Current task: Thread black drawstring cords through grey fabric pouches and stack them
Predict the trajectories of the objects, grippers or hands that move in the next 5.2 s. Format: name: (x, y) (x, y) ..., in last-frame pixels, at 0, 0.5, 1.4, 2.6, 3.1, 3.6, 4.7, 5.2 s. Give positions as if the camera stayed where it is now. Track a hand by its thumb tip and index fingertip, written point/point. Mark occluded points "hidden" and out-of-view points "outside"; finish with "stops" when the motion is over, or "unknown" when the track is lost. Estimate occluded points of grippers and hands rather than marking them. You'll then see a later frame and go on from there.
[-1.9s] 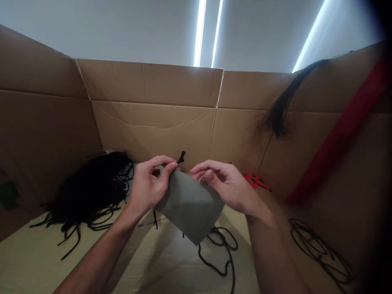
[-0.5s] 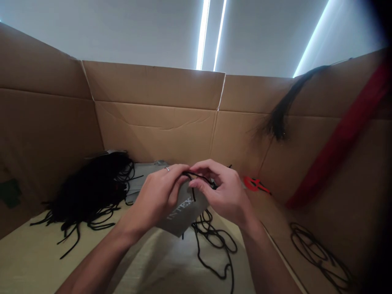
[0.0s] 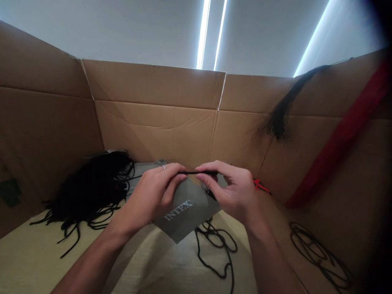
grey INTEX pouch with black drawstring: (183, 209) (191, 212) (200, 208) (173, 217) (175, 212) (195, 210) (186, 204) (186, 201)
left hand: (184, 175)/(189, 177) (184, 178)/(189, 182) (184, 175)/(186, 175) (196, 194)/(190, 182) (196, 195)/(192, 188) (194, 189)/(193, 184) (192, 180)/(189, 175) (191, 179)/(183, 173)
right hand: (198, 174)/(195, 172) (210, 169)/(208, 173) (207, 169)/(205, 182) (199, 173)/(196, 182) (204, 177)/(195, 184) (203, 172)/(199, 179) (195, 178)/(186, 177) (194, 177)/(189, 183)

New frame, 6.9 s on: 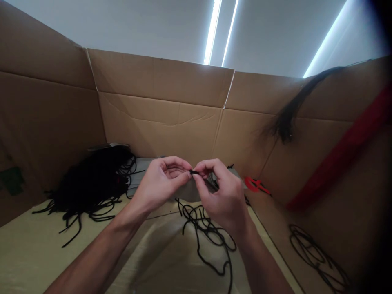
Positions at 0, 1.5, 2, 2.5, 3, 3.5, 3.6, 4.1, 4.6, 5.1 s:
grey INTEX pouch with black drawstring: (189, 190) (195, 192) (190, 182) (197, 183) (195, 193) (206, 213) (204, 213) (202, 230) (208, 230) (184, 234)
left hand: (196, 178)/(191, 169) (204, 174)/(195, 172) (187, 164)/(184, 166) (201, 165)/(198, 169) (195, 166)/(201, 176) (201, 180)/(205, 178) (203, 183)/(204, 172) (203, 182)/(205, 178) (208, 192)/(202, 182) (206, 196)/(202, 179)
right hand: (200, 174)/(196, 173) (200, 172)/(203, 169) (205, 174)/(199, 175) (208, 169)/(202, 170) (196, 181)/(191, 167) (205, 175)/(206, 178) (203, 177)/(207, 178) (207, 179)/(208, 175) (207, 179)/(206, 184) (213, 177)/(212, 183)

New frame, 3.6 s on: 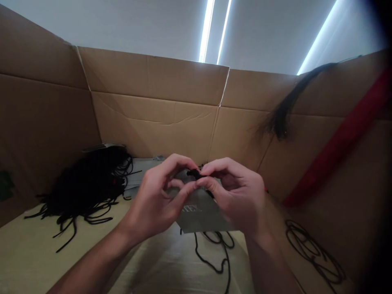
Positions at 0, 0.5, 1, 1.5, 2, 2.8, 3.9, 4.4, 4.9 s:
grey INTEX pouch with black drawstring: (199, 212) (196, 230) (203, 229) (178, 234) (186, 227) (182, 183) (172, 207) (179, 217) (178, 208)
left hand: (198, 182)/(199, 170) (197, 181)/(199, 177) (202, 191)/(196, 182) (201, 195)/(196, 179) (202, 186)/(191, 175) (191, 179)/(191, 178) (183, 172)/(186, 180) (182, 171)/(186, 178) (184, 174)/(188, 181)
right hand: (198, 176)/(201, 177) (202, 178)/(201, 174) (202, 178)/(200, 183) (208, 175)/(206, 182) (191, 188)/(192, 186) (195, 186)/(199, 175) (205, 170)/(204, 175) (197, 176)/(189, 175) (191, 182)/(192, 175)

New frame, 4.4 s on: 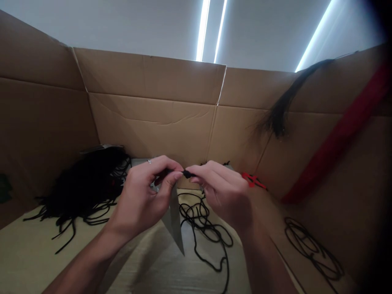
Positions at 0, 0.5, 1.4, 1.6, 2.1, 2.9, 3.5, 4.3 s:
grey INTEX pouch with black drawstring: (175, 216) (174, 208) (172, 214) (171, 217) (170, 214) (173, 221) (167, 216) (166, 226)
left hand: (178, 171)/(182, 177) (180, 173)/(184, 180) (183, 173)/(183, 180) (185, 173)/(186, 178) (183, 172)/(181, 179) (190, 178)/(187, 187) (184, 171)/(181, 182) (185, 175)/(183, 186)
right hand: (193, 176)/(185, 175) (187, 182)/(187, 174) (190, 180)/(190, 180) (197, 172)/(193, 178) (205, 169)/(196, 180) (182, 191)/(194, 186) (191, 184)/(190, 178) (184, 192)/(185, 184)

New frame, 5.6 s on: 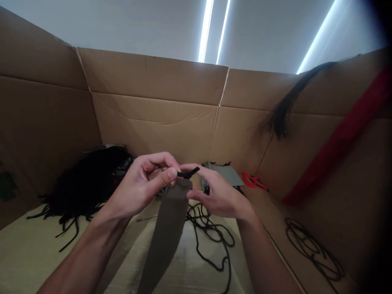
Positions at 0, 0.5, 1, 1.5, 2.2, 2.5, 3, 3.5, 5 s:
grey INTEX pouch with black drawstring: (167, 229) (194, 184) (190, 197) (184, 211) (178, 222) (192, 216) (198, 238) (186, 203) (252, 152)
left hand: (182, 169)/(178, 176) (188, 175)/(200, 155) (190, 172)/(198, 166) (190, 173)/(195, 176) (189, 173)/(187, 185) (189, 167)/(185, 179) (195, 171)/(194, 186) (192, 177)/(192, 189) (171, 161)/(171, 163)
right hand: (182, 194)/(177, 171) (195, 173)/(190, 174) (196, 171)/(193, 167) (204, 170)/(201, 171) (201, 169)/(201, 175) (202, 170)/(205, 172) (198, 172)/(198, 173) (191, 180)/(199, 179) (254, 159)/(255, 154)

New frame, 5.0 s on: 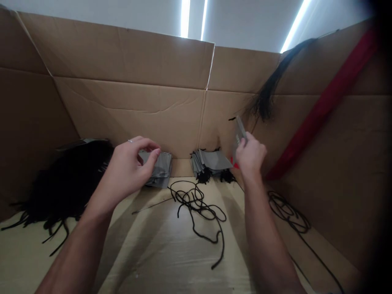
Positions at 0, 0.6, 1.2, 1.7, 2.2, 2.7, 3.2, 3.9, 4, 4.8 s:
grey INTEX pouch with black drawstring: (239, 135) (212, 159) (210, 161) (210, 161) (210, 161) (210, 161) hidden hidden hidden hidden
grey INTEX pouch: (153, 163) (153, 163) (135, 164) (132, 165) (131, 165) (147, 153) (155, 155) (164, 145) (168, 149) (172, 142)
long black cord: (198, 207) (198, 207) (198, 207) (198, 216) (195, 213) (196, 210) (193, 208) (192, 209) stops
thin metal threading needle: (153, 204) (153, 204) (153, 204) (162, 203) (168, 174) (201, 151) (217, 148) (218, 158) hidden (180, 148)
left hand: (160, 150)/(159, 152) (149, 173)/(147, 167) (150, 173)/(150, 167) (152, 174)/(152, 168) (154, 168)/(153, 162) (141, 134)/(140, 140) (150, 135)/(132, 133) (169, 149)/(172, 148) (182, 157)/(186, 152) (171, 154)/(177, 159)
right hand: (242, 141)/(242, 137) (199, 170)/(202, 164) (153, 213)/(152, 205) (173, 209)/(173, 204) (179, 180)/(180, 181) (192, 159)/(192, 161) (189, 154)/(192, 156) (188, 152)/(189, 152) (184, 154)/(185, 157) (201, 156)/(184, 153)

